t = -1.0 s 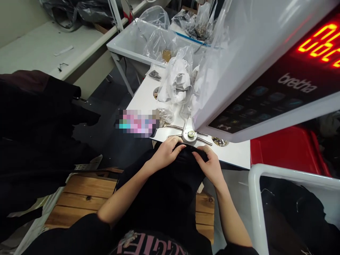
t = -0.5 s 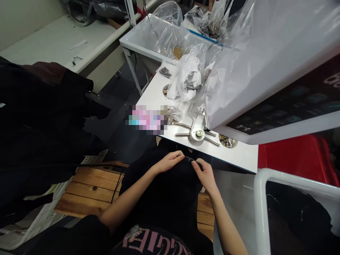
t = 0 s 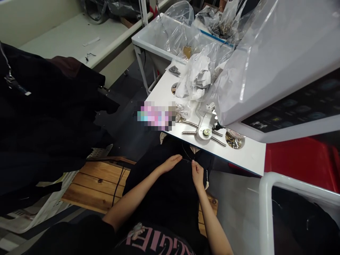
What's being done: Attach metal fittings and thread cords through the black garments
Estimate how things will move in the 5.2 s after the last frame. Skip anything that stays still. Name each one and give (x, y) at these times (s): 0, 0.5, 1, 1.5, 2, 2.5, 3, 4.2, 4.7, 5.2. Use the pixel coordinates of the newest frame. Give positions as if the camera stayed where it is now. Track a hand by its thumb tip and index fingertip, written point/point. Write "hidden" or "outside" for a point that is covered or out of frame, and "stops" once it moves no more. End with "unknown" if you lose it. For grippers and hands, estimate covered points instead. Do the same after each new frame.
black zippered garment: (167, 190) (167, 191) (170, 191) (168, 188) (169, 188) (168, 188) (168, 187) (168, 189) (174, 190) (187, 178)
left hand: (183, 157)/(180, 162) (184, 157)/(180, 163) (186, 158)/(182, 164) (186, 158)/(182, 163) (185, 157)/(182, 162) (185, 156)/(182, 162) (185, 156)/(183, 162) (185, 157)/(183, 162) (194, 155)/(191, 162) (207, 136)/(202, 138)
right hand: (193, 162)/(193, 170) (193, 163)/(193, 170) (192, 162)/(189, 168) (192, 162)/(189, 168) (192, 161)/(189, 166) (192, 161)/(188, 164) (192, 161)/(188, 165) (192, 161)/(189, 165) (208, 164)/(207, 172) (217, 140)/(215, 144)

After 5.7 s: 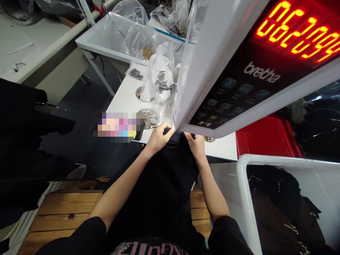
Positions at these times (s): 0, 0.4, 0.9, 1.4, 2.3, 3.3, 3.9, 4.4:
left hand: (175, 129)/(174, 130) (174, 129)/(173, 130) (174, 131)/(174, 129) (173, 132)/(179, 130) (181, 135)/(179, 130) stops
right hand: (186, 132)/(185, 132) (186, 131)/(184, 131) (185, 131)/(184, 132) (185, 133)/(182, 135) (182, 129)/(181, 130) (182, 127)/(183, 128) (183, 124)/(185, 126) (183, 129)/(185, 132)

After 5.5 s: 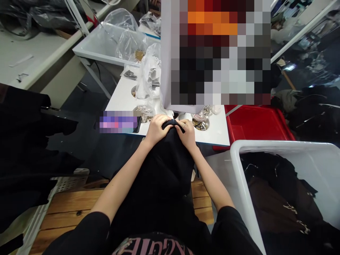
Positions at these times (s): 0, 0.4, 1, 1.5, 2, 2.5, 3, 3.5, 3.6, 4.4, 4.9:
black zippered garment: (162, 174) (162, 174) (162, 177) (164, 195) (162, 197) (159, 186) (158, 192) (155, 198) (157, 198) (161, 190) (161, 190)
small metal snap part: hidden hidden hidden hidden hidden hidden hidden hidden hidden (195, 130) (184, 126)
left hand: (172, 124)/(173, 121) (172, 124)/(172, 121) (170, 126)/(167, 121) (160, 169)/(163, 174) (160, 172)/(162, 178) (137, 186)/(125, 172) (136, 196)/(137, 181) (183, 185)/(180, 171) (182, 180)/(180, 172) (189, 177)/(187, 170) (188, 177)/(187, 171)
right hand: (177, 125)/(175, 120) (177, 125)/(175, 121) (178, 126)/(182, 126) (196, 171)/(191, 177) (191, 174)/(188, 181) (207, 187)/(201, 184) (181, 174)/(182, 160) (192, 175)/(190, 170) (199, 173)/(197, 167) (196, 132)/(192, 129) (186, 125)/(186, 122)

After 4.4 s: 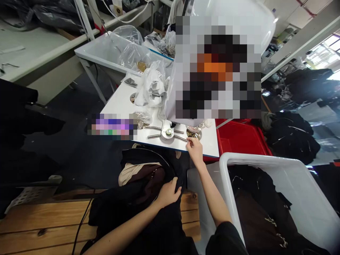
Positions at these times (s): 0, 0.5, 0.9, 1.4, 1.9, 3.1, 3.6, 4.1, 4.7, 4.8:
black zippered garment: (149, 202) (149, 202) (148, 200) (148, 201) (150, 204) (143, 212) stops
small metal snap part: (189, 140) (179, 136) (171, 129) (170, 128) (170, 129) hidden hidden hidden hidden hidden
silver snap cap: hidden hidden hidden hidden hidden hidden hidden (188, 151) (156, 180) (157, 179)
right hand: (189, 142)/(186, 139) (182, 135)/(182, 133) (173, 128)/(175, 127) (174, 127)/(176, 127) (174, 128)/(176, 127) (198, 126)/(196, 122) (200, 122)/(198, 120) (190, 149)/(191, 144) (158, 179)/(164, 176) (159, 179)/(163, 176)

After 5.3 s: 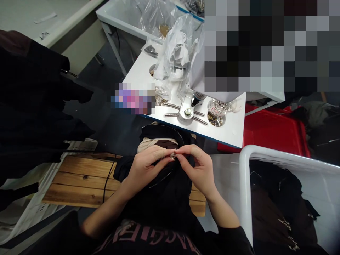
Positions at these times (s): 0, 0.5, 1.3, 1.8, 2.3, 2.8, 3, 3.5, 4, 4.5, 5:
silver snap cap: (173, 155) (174, 152) (190, 110) (187, 110) stops
left hand: (171, 159)/(176, 150) (174, 155)/(179, 149) (176, 148)/(179, 148) stops
right hand: (179, 156)/(176, 153) (179, 154)/(175, 152) (193, 110)/(192, 111) (190, 108)/(190, 110) (190, 108)/(189, 112) (190, 108)/(190, 112) (190, 109)/(189, 111) stops

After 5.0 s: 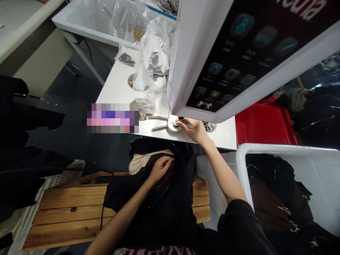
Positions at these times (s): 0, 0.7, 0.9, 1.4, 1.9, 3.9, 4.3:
black zippered garment: (155, 193) (155, 193) (156, 196) (157, 202) (164, 208) (184, 200) (170, 198)
left hand: (171, 161)/(174, 160) (169, 163)/(172, 159) (153, 166)/(152, 156) (165, 199)/(163, 182) (160, 185)/(164, 176) (164, 199)/(172, 193) (128, 181)/(134, 176)
right hand: (178, 123)/(177, 122) (188, 129)/(187, 126) (181, 158)/(179, 158) (185, 173)/(181, 166) (194, 192)/(189, 181) (188, 211)/(190, 199) (200, 218)/(201, 212)

